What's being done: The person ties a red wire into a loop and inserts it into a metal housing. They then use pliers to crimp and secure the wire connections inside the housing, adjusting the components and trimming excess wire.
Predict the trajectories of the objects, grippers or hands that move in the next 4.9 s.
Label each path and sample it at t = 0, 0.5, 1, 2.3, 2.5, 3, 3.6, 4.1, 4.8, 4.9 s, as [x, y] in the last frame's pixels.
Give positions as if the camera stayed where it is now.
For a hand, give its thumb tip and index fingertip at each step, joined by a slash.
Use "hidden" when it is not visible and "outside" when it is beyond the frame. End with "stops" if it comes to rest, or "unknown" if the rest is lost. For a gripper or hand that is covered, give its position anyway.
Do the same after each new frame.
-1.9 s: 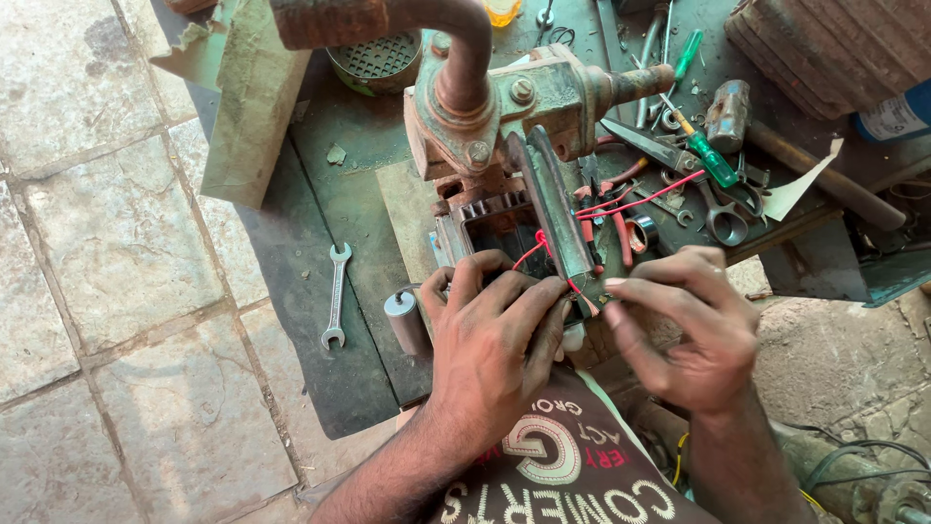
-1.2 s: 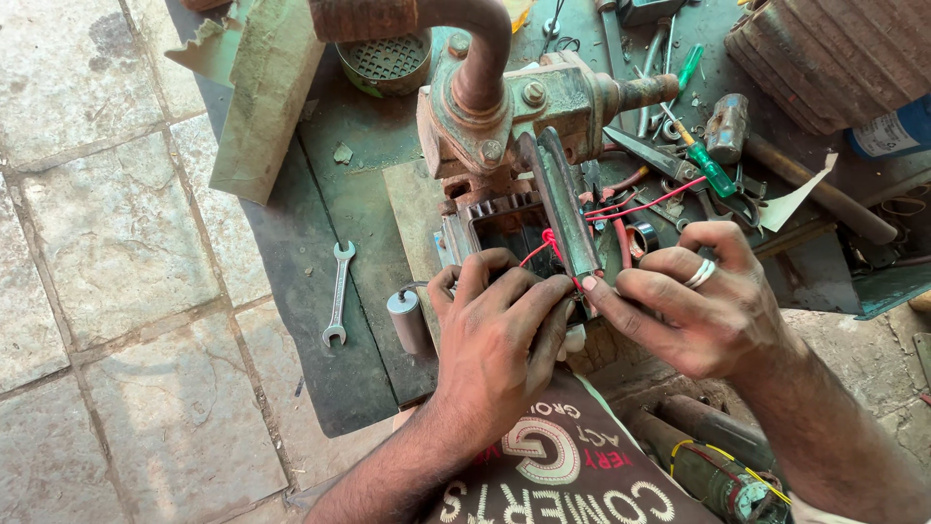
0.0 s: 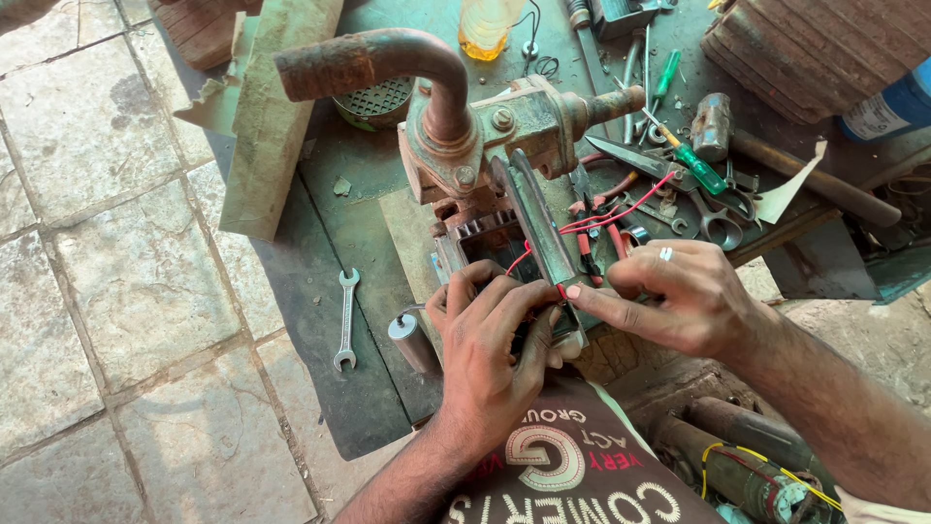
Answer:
red wire: [532, 247] [560, 231] [561, 227] [562, 224] [569, 226] [574, 226] [581, 230] [569, 233] [572, 225] [572, 225]
left hand: [553, 317]/[550, 288] [552, 317]/[551, 288] [549, 315]/[550, 285] [549, 312]/[547, 286] [550, 312]/[548, 283] [551, 314]/[549, 287] [554, 318]/[553, 295] [554, 313]/[556, 292] [485, 302]/[485, 275] [457, 297]/[453, 268]
right hand: [607, 311]/[577, 295] [584, 296]/[580, 297] [599, 304]/[578, 287] [584, 312]/[571, 291] [605, 303]/[591, 272] [583, 304]/[585, 284] [605, 313]/[585, 294] [577, 295]/[566, 302] [594, 272]/[607, 257] [593, 269]/[602, 253]

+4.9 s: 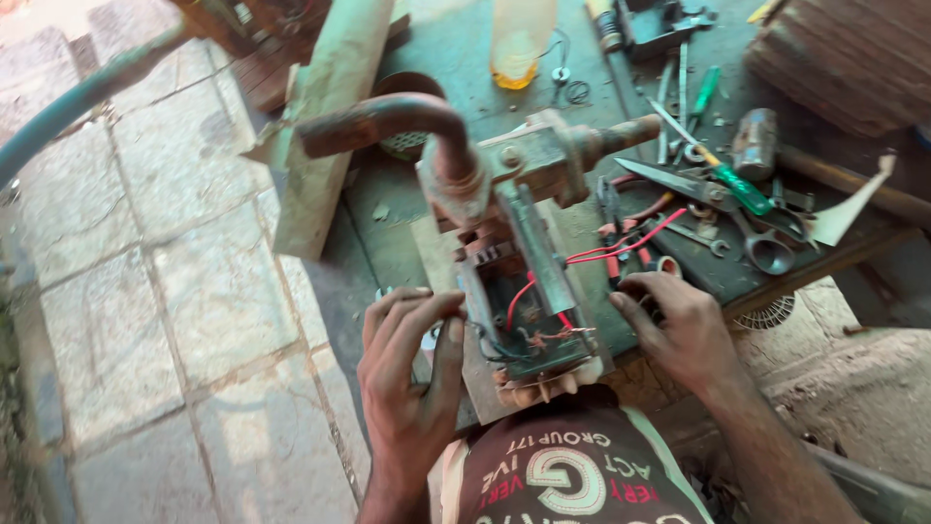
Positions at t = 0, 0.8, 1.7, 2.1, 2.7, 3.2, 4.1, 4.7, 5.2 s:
red wire: [570, 261] [570, 261] [570, 261] [527, 284] [558, 256] stops
left hand: [459, 326]/[455, 298] [495, 316]/[491, 300] [487, 352]/[488, 314] [492, 369]/[472, 293] [483, 352]/[476, 314] [496, 353]/[487, 336] [508, 344]/[498, 329] [505, 335]/[492, 318] [497, 331]/[494, 333]
right hand: [615, 296]/[626, 279] [615, 333]/[627, 319] [609, 345]/[625, 325] [535, 357]/[503, 328] [548, 332]/[561, 323] [548, 332]/[541, 315] [550, 359]/[523, 323] [525, 344]/[527, 317] [514, 344]/[530, 322]

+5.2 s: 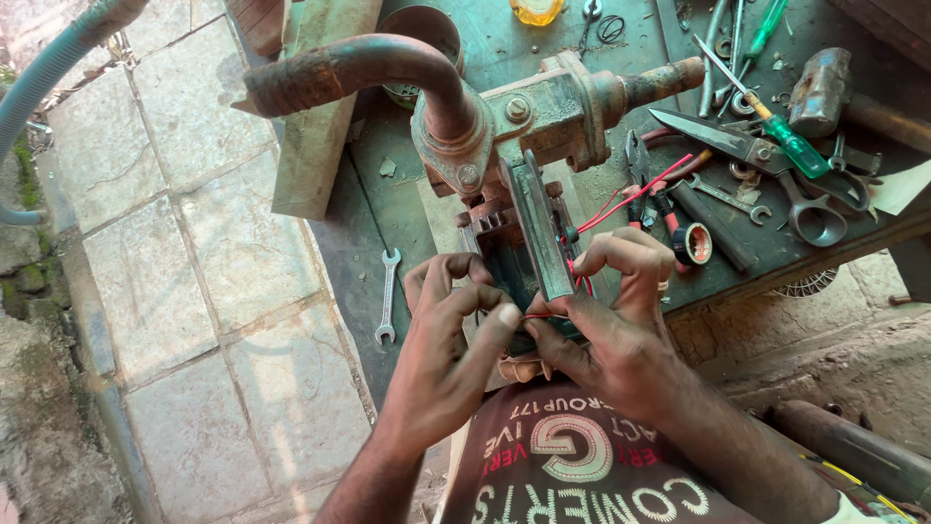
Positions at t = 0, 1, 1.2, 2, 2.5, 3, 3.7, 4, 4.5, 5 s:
red wire: [579, 237] [574, 239] [571, 250] [572, 242] [573, 254] [571, 246] [572, 257] [566, 251] [573, 259] [571, 263]
left hand: [506, 315]/[504, 316] [513, 329]/[505, 314] [490, 312]/[516, 287] [516, 332]/[502, 313] [499, 338]/[528, 320] [514, 332]/[499, 319] [503, 324]/[517, 319] [506, 326]/[494, 327] [490, 325]/[518, 316] [510, 326]/[498, 317]

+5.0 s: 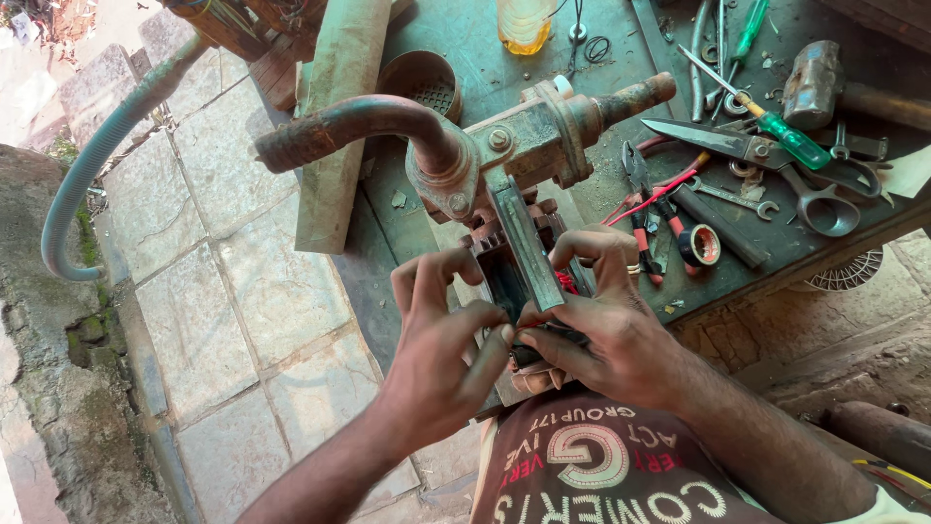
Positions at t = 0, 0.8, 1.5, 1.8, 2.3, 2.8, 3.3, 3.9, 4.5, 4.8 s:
red wire: [564, 274] [557, 262] [561, 261] [550, 257] [568, 245] [568, 245] [566, 250] [566, 252] [567, 251] [574, 249]
red and black handled pliers: [646, 198] [646, 198] [646, 198] [646, 198] [646, 207] [848, 123] [921, 297] [722, 344] [686, 331] [706, 349]
left hand: [510, 338]/[499, 330] [507, 335]/[494, 326] [582, 330]/[576, 312] [572, 327]/[566, 309] [534, 361]/[535, 343] [557, 366]/[550, 343] [576, 348]/[562, 312] [575, 345]/[573, 330] [576, 343]/[574, 337] [581, 342]/[582, 330]
right hand: [531, 345]/[532, 317] [617, 328]/[614, 314] [602, 326]/[608, 312] [671, 254]/[676, 243] [635, 246]/[664, 244] [883, 190]/[835, 166] [886, 374]/[886, 285] [707, 363]/[695, 317] [695, 362]/[692, 311] [739, 379]/[684, 358]

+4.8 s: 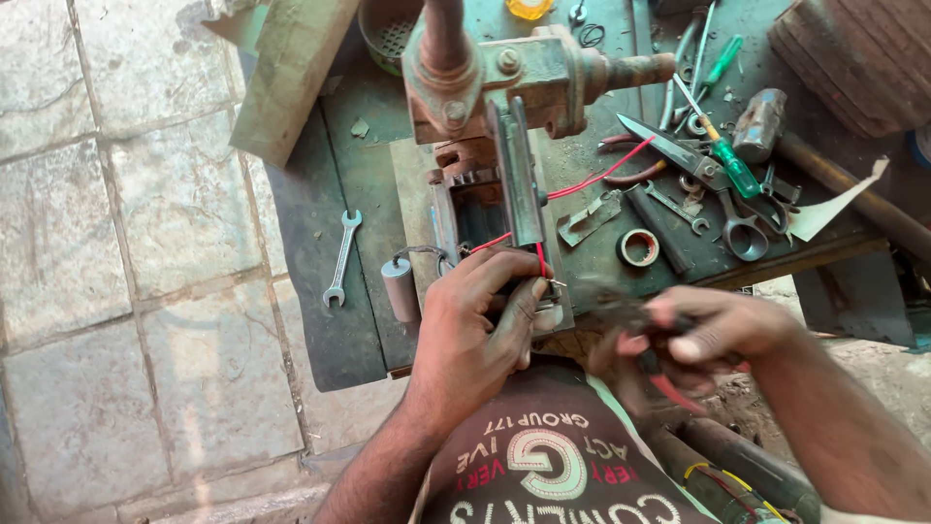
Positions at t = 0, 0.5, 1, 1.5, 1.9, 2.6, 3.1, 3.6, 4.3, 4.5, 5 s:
red and black handled pliers: [640, 326] [643, 282] [625, 283] [653, 273] [634, 264] [654, 264] [631, 282] [645, 260] [643, 313] [664, 265] [628, 279]
right hand: [668, 354]/[619, 333] [668, 302]/[649, 228] [661, 303]/[649, 241] [675, 304]/[652, 240] [673, 283]/[655, 207] [679, 291]/[648, 224] [666, 306]/[636, 249] [672, 282]/[628, 215] [679, 339]/[615, 315] [683, 294]/[655, 231] [668, 303]/[642, 251]

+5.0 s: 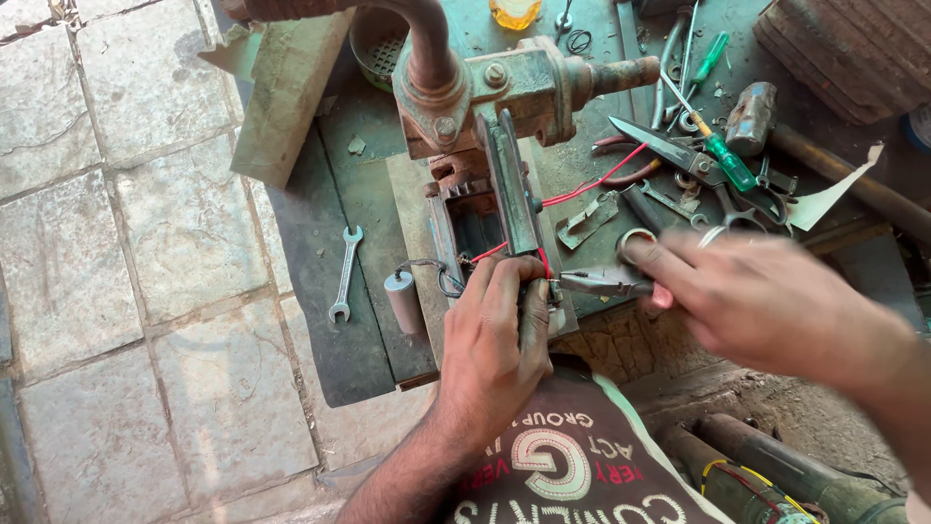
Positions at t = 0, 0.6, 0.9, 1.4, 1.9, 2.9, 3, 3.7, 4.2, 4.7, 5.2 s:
rusty metal pump with motor housing and bent pipe: [473, 143] [473, 143] [473, 143] [473, 143] [473, 143] [473, 143] [473, 143] [482, 148] [453, 164] [395, 200] [385, 194]
red and black handled pliers: [628, 282] [657, 256] [630, 272] [654, 291] [713, 281] [661, 349] [644, 365] [611, 374] [619, 346] [592, 171] [669, 212]
left hand: [540, 294]/[536, 273] [543, 294]/[540, 272] [541, 291]/[540, 269] [540, 293]/[541, 268] [495, 316]/[497, 292] [416, 211]/[354, 46] [412, 216]/[379, 2] [466, 123]/[487, 89] [409, 138]/[416, 99] [346, 231]/[345, 227] [418, 357]/[407, 332]
right hand: [670, 304]/[642, 252] [691, 279]/[659, 207] [664, 286]/[645, 213] [678, 316]/[652, 325] [719, 300]/[674, 301] [602, 372]/[619, 342] [580, 386]/[604, 354] [541, 380]/[562, 369] [572, 353]/[579, 342] [581, 194]/[587, 216] [645, 210]/[627, 215]

